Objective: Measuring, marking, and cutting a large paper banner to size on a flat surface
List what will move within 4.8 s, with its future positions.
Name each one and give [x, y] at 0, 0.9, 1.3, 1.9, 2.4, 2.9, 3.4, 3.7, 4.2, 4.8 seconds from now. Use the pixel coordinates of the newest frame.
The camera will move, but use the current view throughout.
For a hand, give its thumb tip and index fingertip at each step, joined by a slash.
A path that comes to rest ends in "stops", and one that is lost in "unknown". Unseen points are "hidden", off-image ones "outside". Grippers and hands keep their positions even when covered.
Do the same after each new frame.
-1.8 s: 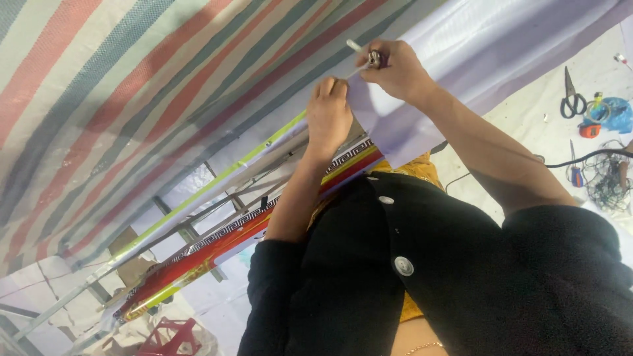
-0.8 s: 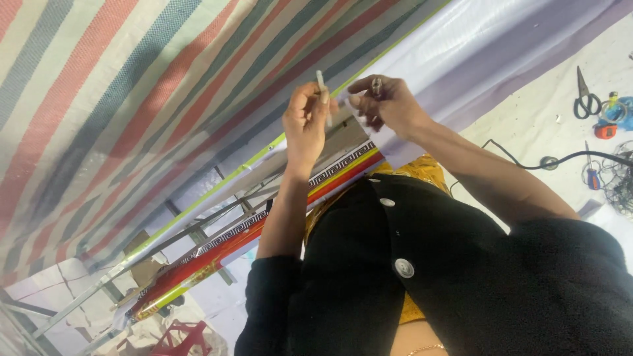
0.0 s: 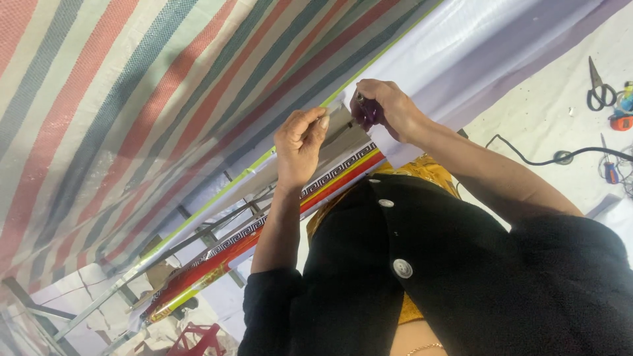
translucent white glue stick: [326, 115] [340, 119] [342, 118] [319, 116] [315, 110] hidden hidden hidden hidden [329, 103]
purple lighter with metal top: [367, 109] [365, 115] [366, 115] [366, 118] [357, 115] [378, 111] [379, 111] [373, 106] [360, 95] [349, 90]
left hand: [326, 118]/[326, 109] [337, 126]/[338, 117] [339, 126]/[339, 117] [321, 115]/[321, 107] [323, 107]/[322, 98] [325, 103]/[340, 91] [320, 93]/[336, 92] [322, 94]/[334, 96] [315, 104]/[325, 106] [314, 108]/[323, 104]
right hand: [358, 92]/[349, 107] [359, 101]/[354, 119] [360, 101]/[353, 118] [355, 121]/[360, 105] [360, 112]/[349, 87] [362, 105]/[363, 99] [362, 108]/[360, 101] [359, 100]/[355, 92] [351, 95]/[348, 87] [353, 92]/[342, 86]

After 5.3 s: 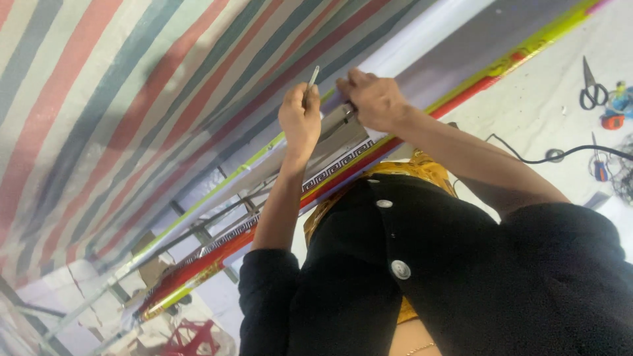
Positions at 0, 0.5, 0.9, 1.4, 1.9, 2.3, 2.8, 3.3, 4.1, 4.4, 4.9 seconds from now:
translucent white glue stick: [312, 82] [322, 72] [322, 75] [307, 70] [465, 43] [587, 21] outside outside [605, 15] [577, 30] outside
purple lighter with metal top: [350, 109] [356, 105] [345, 111] [359, 98] [492, 70] [614, 55] outside outside [627, 35] [602, 48] [583, 6]
large white paper sheet: [430, 35] [426, 21] [422, 24] [433, 11] outside outside [419, 23] [439, 8] outside outside outside
left hand: [311, 88]/[311, 90] [320, 82]/[321, 82] [323, 85]/[323, 84] [310, 78]/[310, 82] [478, 52]/[482, 29] [596, 39]/[608, 18] [373, 108]/[350, 114] [369, 111]/[357, 124] [370, 128]/[385, 121] [391, 108]/[402, 112] [368, 121]/[378, 106]
right hand: [357, 101]/[351, 98] [362, 105]/[351, 88] [360, 101]/[349, 90] [362, 97]/[350, 66] [458, 68]/[461, 54] [577, 65]/[584, 41] outside outside [607, 26]/[585, 22] [584, 40]/[558, 32] [548, 14]/outside

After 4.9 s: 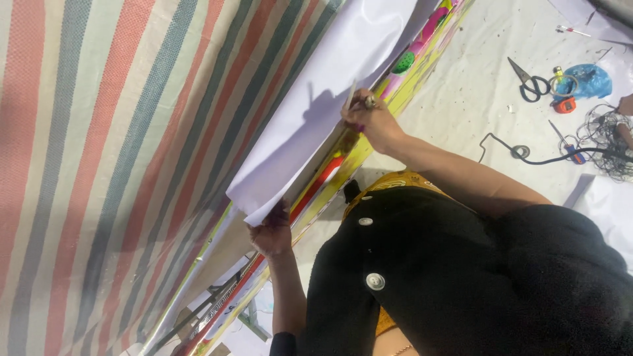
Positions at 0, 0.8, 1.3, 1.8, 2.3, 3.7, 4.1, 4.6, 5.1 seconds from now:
translucent white glue stick: [350, 99] outside outside outside outside [464, 7] stops
purple lighter with metal top: [366, 109] [481, 6] outside [493, 9] [488, 13] [487, 2] [487, 0] stops
large white paper sheet: [334, 79] [366, 74] [366, 76] [366, 86] [370, 81] [376, 71] [383, 65] [370, 66] [372, 62]
left hand: [249, 221]/[256, 207] [282, 228]/[284, 228] [287, 232]/[289, 230] [293, 229]/[289, 230] [287, 218]/[275, 225] outside outside [339, 18]/[336, 19] [344, 28]/[329, 28]
right hand: [345, 119]/[349, 106] [446, 6]/outside [465, 7]/[475, 2] [464, 13]/[480, 13] [461, 16]/[477, 13] [458, 14]/[465, 13] [458, 17]/[462, 13] [457, 22]/[453, 17] [455, 19]/[451, 13]

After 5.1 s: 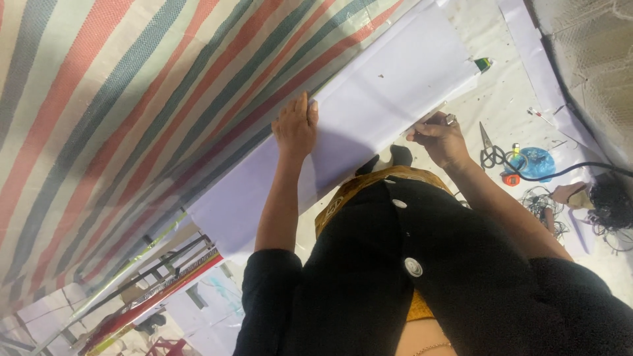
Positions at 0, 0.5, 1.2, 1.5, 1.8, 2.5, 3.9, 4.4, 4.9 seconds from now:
translucent white glue stick: [423, 121] [421, 124] [420, 123] [420, 124] [422, 123] [422, 122] [459, 99] [463, 94] [461, 93]
purple lighter with metal top: [444, 121] [443, 124] [439, 122] [441, 122] [443, 121] [441, 123] [485, 101] stops
large white paper sheet: [341, 127] [346, 136] [358, 129] [360, 124] [363, 124] [360, 124] [364, 125] [367, 122] [365, 131]
left hand: [316, 105]/[305, 94] [376, 64]/[364, 29] [395, 41]/[390, 23] [412, 7]/[406, 26] [412, 8]/[405, 8] [408, 14]/[389, 20] [400, 28]/[422, 5] [424, 40]/[422, 0] [426, 77]/[419, 30]
right hand: [414, 129]/[414, 119] [416, 129]/[422, 131] [414, 130]/[414, 128] [414, 132]/[415, 129] [413, 135]/[416, 128] [413, 134]/[415, 127] [455, 104]/[462, 104] stops

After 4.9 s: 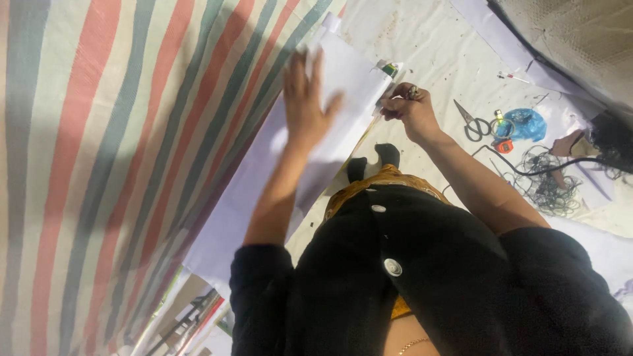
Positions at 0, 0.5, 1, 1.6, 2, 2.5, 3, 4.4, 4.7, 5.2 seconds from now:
translucent white glue stick: [387, 94] [395, 89] [407, 91] [325, 182] [328, 184] [327, 195] [332, 183] hidden hidden hidden
purple lighter with metal top: [408, 95] [416, 89] [425, 105] [340, 196] [339, 194] [344, 204] [339, 187] [340, 161] [344, 159] [336, 166]
large white paper sheet: [307, 153] [297, 160] [288, 164] [284, 190] [271, 203] [266, 215] [266, 216] [267, 225] [268, 223] [263, 226]
left hand: [343, 92]/[319, 55] [317, 206]/[291, 199] [317, 213]/[295, 204] [285, 248]/[266, 233] [255, 262]/[244, 262] [250, 268]/[245, 262] [249, 270]/[245, 264] [229, 305]/[228, 297] [228, 303]/[229, 300] [233, 303]/[229, 302]
right hand: [384, 103]/[389, 101] [392, 98]/[402, 92] [399, 103]/[406, 98] [325, 179]/[325, 185] [328, 176]/[329, 184] [326, 196]/[324, 202] [320, 178]/[327, 190] [322, 159]/[332, 172] [324, 155]/[337, 169] [320, 166]/[328, 180]

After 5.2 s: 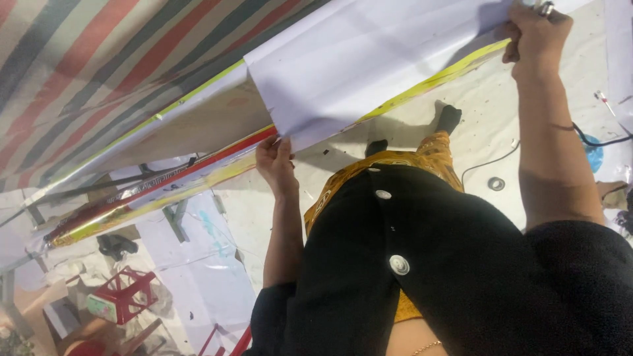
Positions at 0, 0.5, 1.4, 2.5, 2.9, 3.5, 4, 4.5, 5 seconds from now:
translucent white glue stick: hidden hidden hidden hidden hidden [517, 19] [521, 13] [527, 14] [458, 41]
purple lighter with metal top: [542, 11] [540, 9] outside [545, 12] [537, 15] [526, 23] [531, 22] [538, 23] [470, 48]
large white paper sheet: [391, 51] [388, 52] [389, 32] [385, 34] [383, 35] [387, 31] [421, 16] [434, 10] [428, 12]
left hand: [286, 139]/[278, 138] [282, 142]/[276, 141] [269, 125]/[272, 126] [280, 125]/[267, 124] [283, 126]/[265, 119] [274, 131]/[253, 122] [424, 104]/[418, 53] [416, 98]/[422, 65] [406, 103]/[422, 63]
right hand: [509, 8]/[509, 32] [505, 13]/[511, 30] outside/[522, 12] [510, 9]/[514, 29] [507, 13]/[512, 31] [500, 9]/[511, 34] [507, 14]/[506, 16] [508, 14]/[502, 23] [440, 44]/[453, 66]

